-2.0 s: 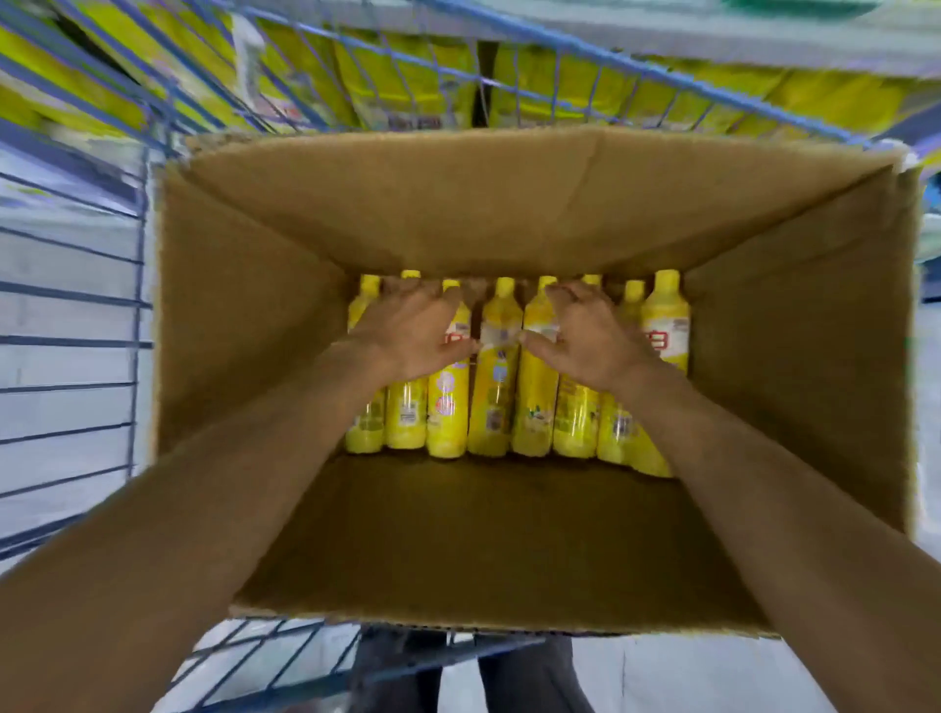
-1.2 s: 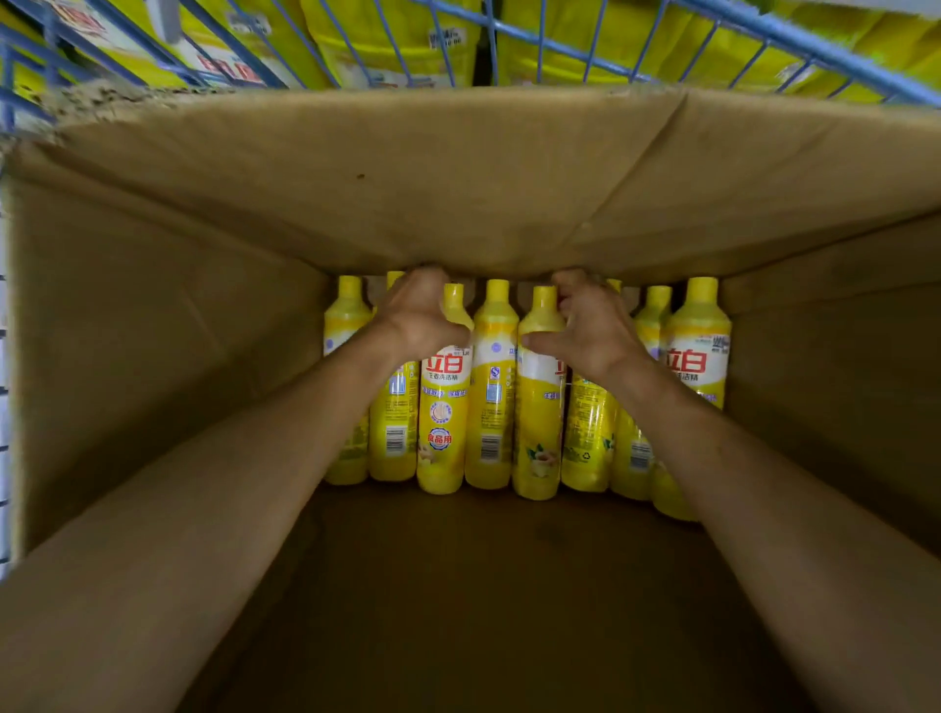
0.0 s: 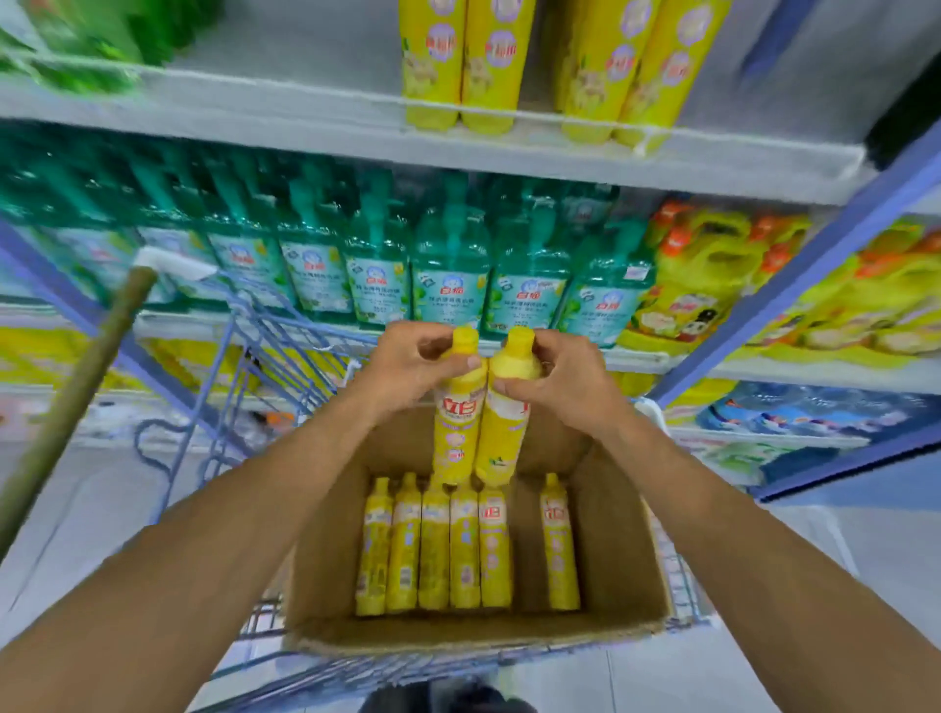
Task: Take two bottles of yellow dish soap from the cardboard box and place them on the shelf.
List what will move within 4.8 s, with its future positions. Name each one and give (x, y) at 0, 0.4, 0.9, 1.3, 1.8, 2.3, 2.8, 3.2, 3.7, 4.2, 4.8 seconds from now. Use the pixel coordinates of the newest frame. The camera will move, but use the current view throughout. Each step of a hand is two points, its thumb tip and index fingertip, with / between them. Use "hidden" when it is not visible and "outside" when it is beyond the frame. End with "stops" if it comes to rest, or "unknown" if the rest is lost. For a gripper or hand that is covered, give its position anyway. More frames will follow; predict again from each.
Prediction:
yellow dish soap bottle: (459, 409) (506, 193) outside outside outside outside outside outside outside outside outside
yellow dish soap bottle: (507, 409) (604, 192) outside outside outside outside outside outside outside outside outside
left hand: (474, 363)/(466, 358) (545, 80)/(537, 85) outside outside outside outside outside (785, 74)/(746, 49) (774, 86)/(738, 57) (760, 67)/(729, 50) (721, 44)/(678, 42)
right hand: (494, 384)/(509, 363) (588, 125)/(618, 103) outside outside outside outside outside (806, 61)/(846, 12) (786, 88)/(817, 52) (764, 73)/(794, 52) (724, 50)/(755, 34)

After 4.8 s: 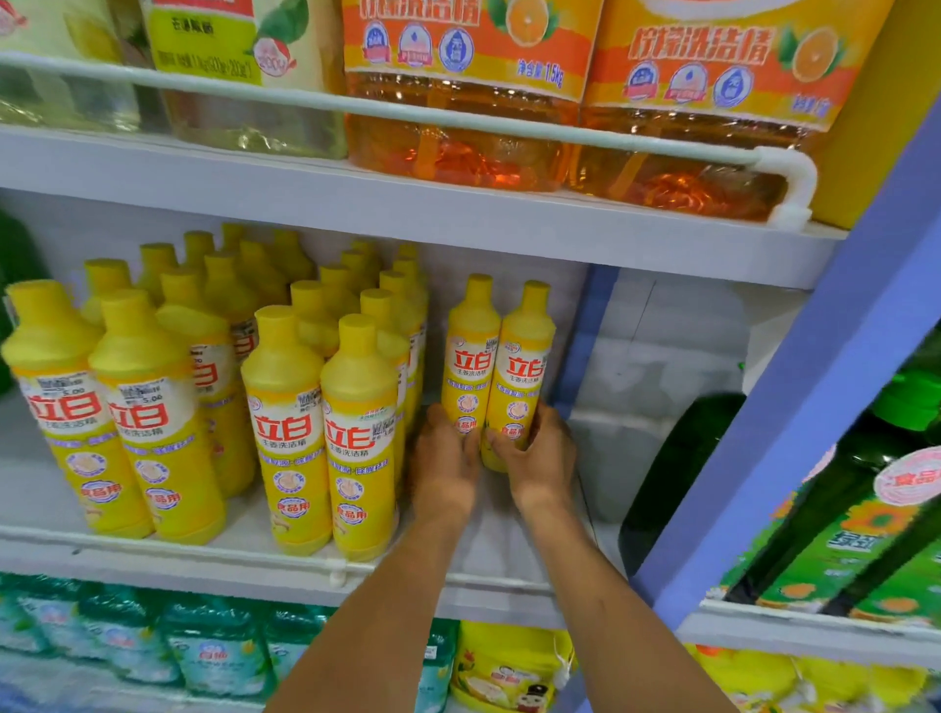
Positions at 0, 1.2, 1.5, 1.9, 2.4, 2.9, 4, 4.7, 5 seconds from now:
yellow dish soap bottle: (469, 368) (468, 351) (470, 348) (471, 348) (471, 350) (461, 321) stops
yellow dish soap bottle: (519, 376) (514, 355) (515, 353) (515, 352) (515, 354) (513, 331) stops
left hand: (477, 426)/(447, 414) (479, 419)/(453, 398) (479, 415)/(455, 395) (480, 414)/(456, 395) (481, 414)/(457, 397) (486, 442)/(461, 409) outside outside outside
right hand: (482, 429)/(518, 411) (481, 413)/(513, 404) (482, 413)/(513, 404) (483, 412)/(513, 404) (482, 413)/(513, 405) (491, 436)/(513, 415) outside outside outside

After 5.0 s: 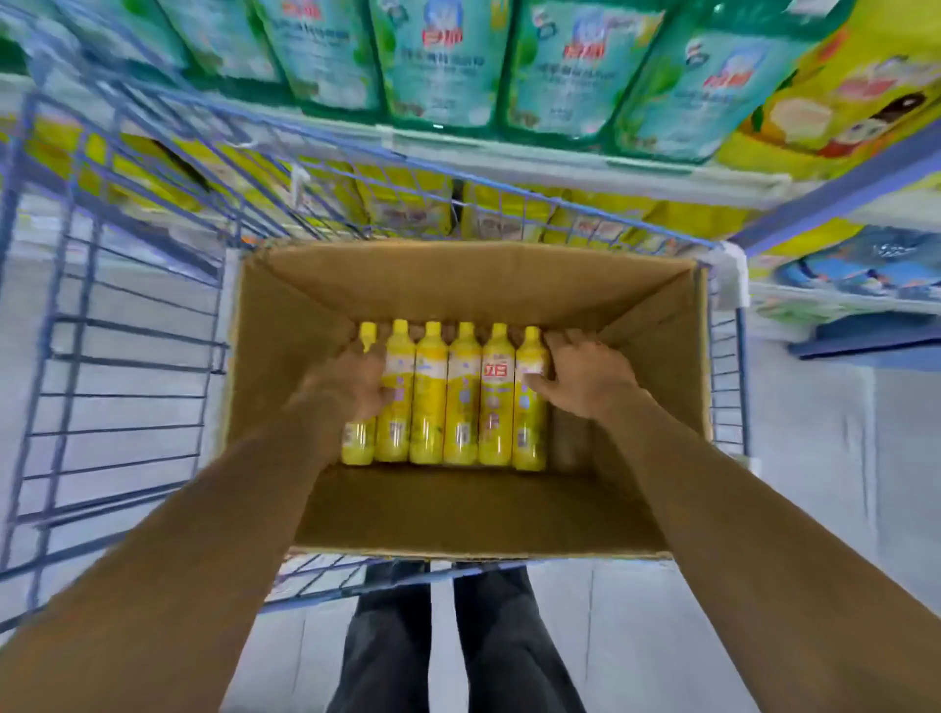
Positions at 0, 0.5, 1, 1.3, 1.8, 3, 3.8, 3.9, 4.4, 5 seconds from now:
yellow dish soap bottle: (360, 412) (360, 412) (373, 389) (375, 394) (368, 387) hidden hidden hidden hidden hidden
left hand: (396, 384)/(376, 341) (393, 350)/(376, 332) (394, 345)/(385, 343) (396, 345)/(389, 338) (405, 346)/(398, 339) unknown
right hand: (524, 375)/(551, 341) (517, 362)/(543, 342) (526, 364)/(546, 352) (526, 371)/(545, 352) (495, 371)/(523, 349) unknown

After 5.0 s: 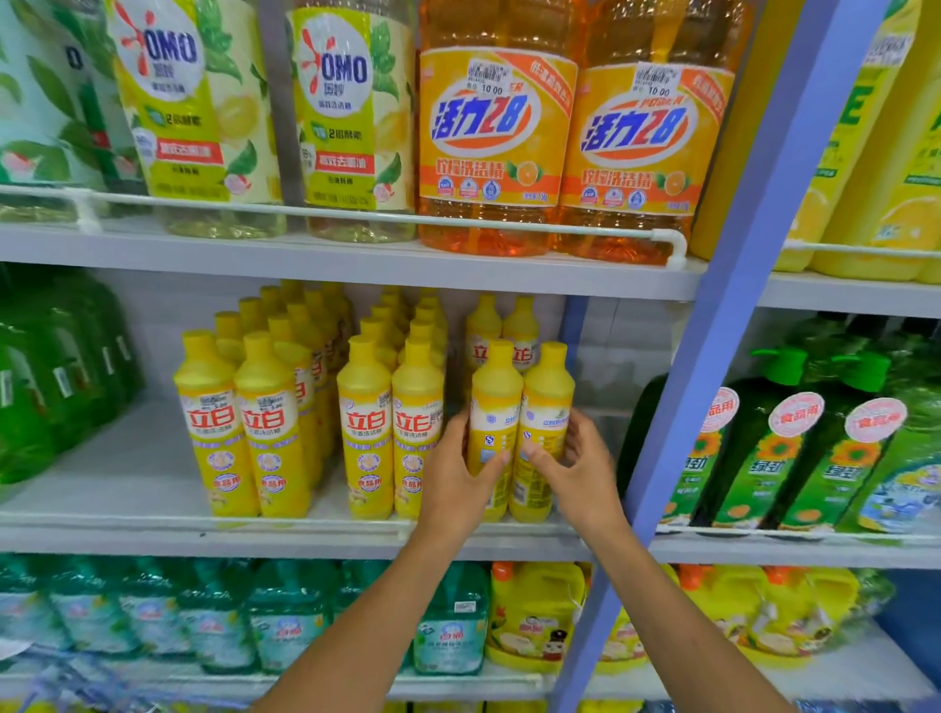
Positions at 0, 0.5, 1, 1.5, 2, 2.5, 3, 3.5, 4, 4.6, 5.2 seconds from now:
yellow dish soap bottle: (493, 432) (495, 432) (495, 429) (498, 426) (494, 423) (494, 418) (492, 414) (483, 390) (483, 378) stops
yellow dish soap bottle: (541, 434) (543, 432) (542, 433) (544, 434) (540, 432) (540, 427) (537, 421) (524, 395) (522, 383) stops
left hand: (509, 454)/(481, 411) (510, 472)/(486, 436) (509, 486)/(481, 455) (516, 484)/(484, 454) (512, 477)/(476, 454) (503, 475)/(476, 459) (507, 473)/(477, 457) (494, 443)/(465, 434) (497, 433)/(473, 426) stops
right hand: (525, 448)/(548, 413) (524, 467)/(543, 437) (516, 474)/(542, 445) (516, 476)/(542, 450) (509, 476)/(545, 448) (517, 483)/(544, 455) (510, 472)/(543, 448) (499, 445)/(526, 427) (496, 436)/(524, 418) stops

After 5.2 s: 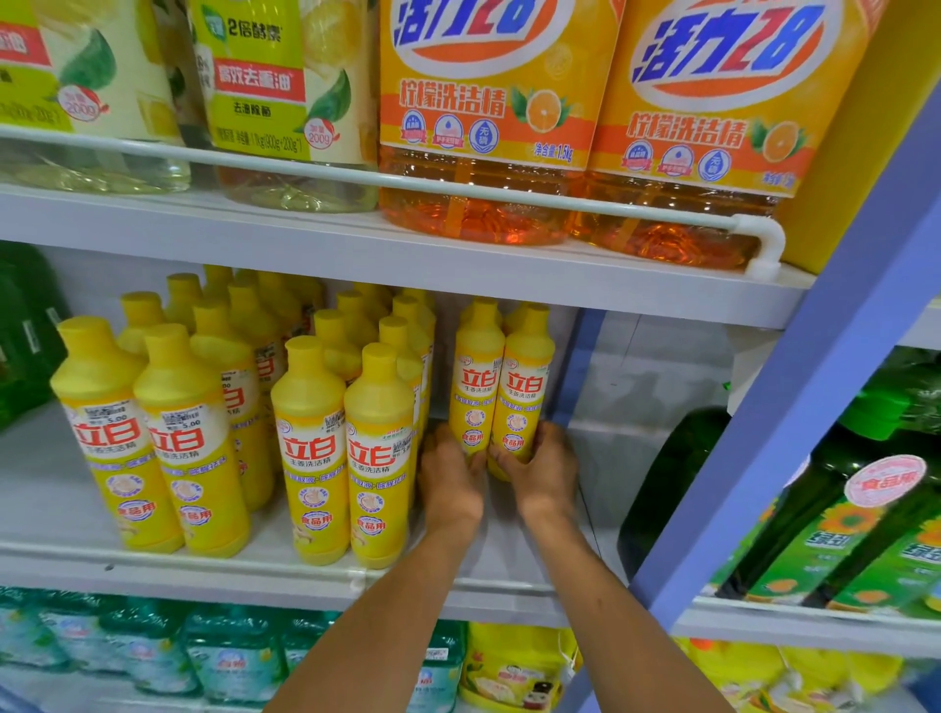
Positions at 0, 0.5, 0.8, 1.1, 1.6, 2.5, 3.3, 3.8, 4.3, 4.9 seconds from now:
yellow dish soap bottle: (520, 393) (525, 374) stops
left hand: (486, 450)/(458, 435) (493, 477)/(470, 466) (491, 546)/(473, 514) (351, 710)/(335, 593) outside outside outside outside outside outside/(173, 703)
right hand: (486, 450)/(522, 431) (507, 457)/(535, 441) (506, 523)/(534, 485) (405, 678)/(478, 576) outside outside outside outside outside outside

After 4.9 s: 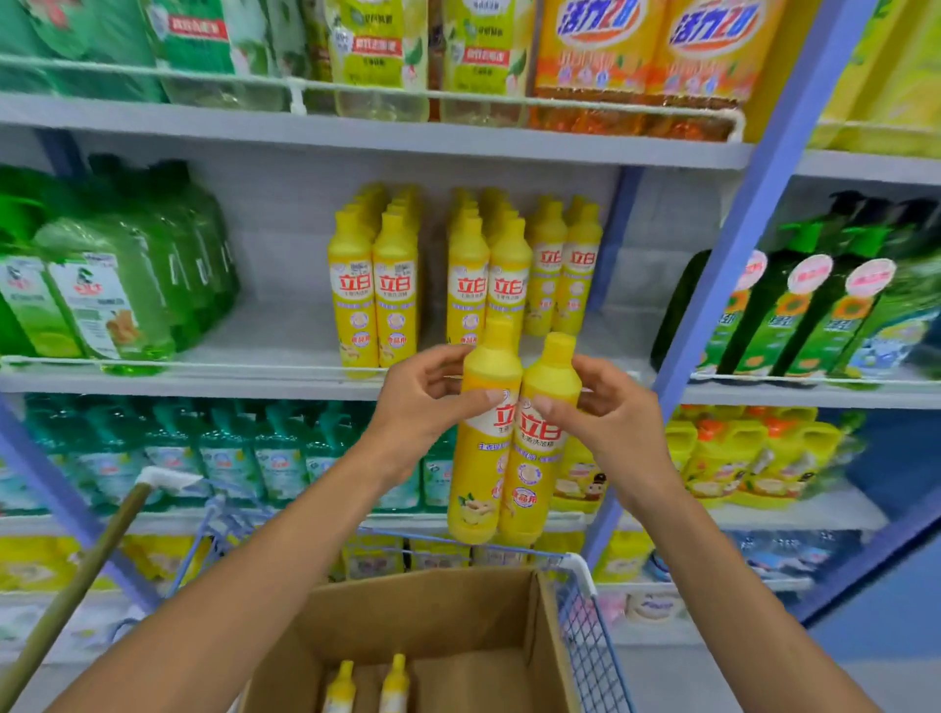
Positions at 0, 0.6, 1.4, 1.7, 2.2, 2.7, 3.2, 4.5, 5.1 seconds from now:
yellow dish soap bottle: (484, 435) (616, 264) (598, 278) (587, 284) (578, 295) (575, 296) (571, 293) (553, 276) (552, 274)
yellow dish soap bottle: (540, 441) (655, 271) (625, 292) (617, 292) (615, 295) (610, 297) (606, 301) (584, 282) (582, 280)
left hand: (499, 394)/(484, 350) (613, 236)/(590, 209) (599, 251)/(580, 232) (590, 260)/(573, 240) (589, 329)/(561, 299) (586, 338)/(556, 313) (584, 335)/(554, 320) (560, 317)/(537, 313) (559, 316)/(537, 314)
right hand: (542, 400)/(557, 357) (646, 239)/(656, 211) (615, 267)/(625, 247) (612, 269)/(621, 249) (601, 309)/(616, 283) (596, 320)/(612, 298) (589, 333)/(605, 314) (563, 319)/(581, 314) (560, 316)/(578, 310)

